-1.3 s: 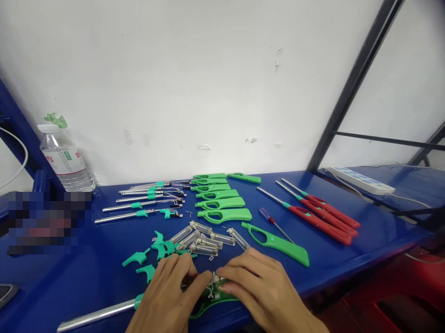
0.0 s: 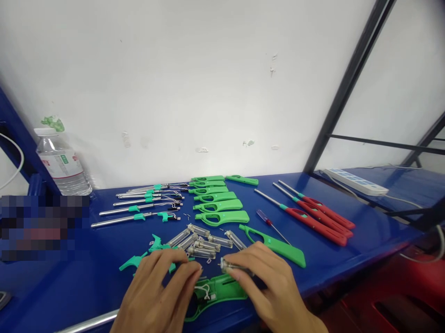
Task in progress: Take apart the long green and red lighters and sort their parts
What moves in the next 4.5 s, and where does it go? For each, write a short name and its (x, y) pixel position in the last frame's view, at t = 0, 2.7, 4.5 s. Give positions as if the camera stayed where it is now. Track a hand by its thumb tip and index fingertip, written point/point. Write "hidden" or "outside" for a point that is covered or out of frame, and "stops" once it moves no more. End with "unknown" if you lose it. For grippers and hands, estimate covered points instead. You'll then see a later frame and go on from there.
metal nozzle tube with teal collar and wires: (110, 317) (152, 304) (135, 219)
left hand: (187, 270)/(199, 268) (153, 306)/(161, 290) (134, 225)/(132, 222)
right hand: (232, 266)/(224, 266) (218, 317)/(212, 280) (219, 311)/(213, 283)

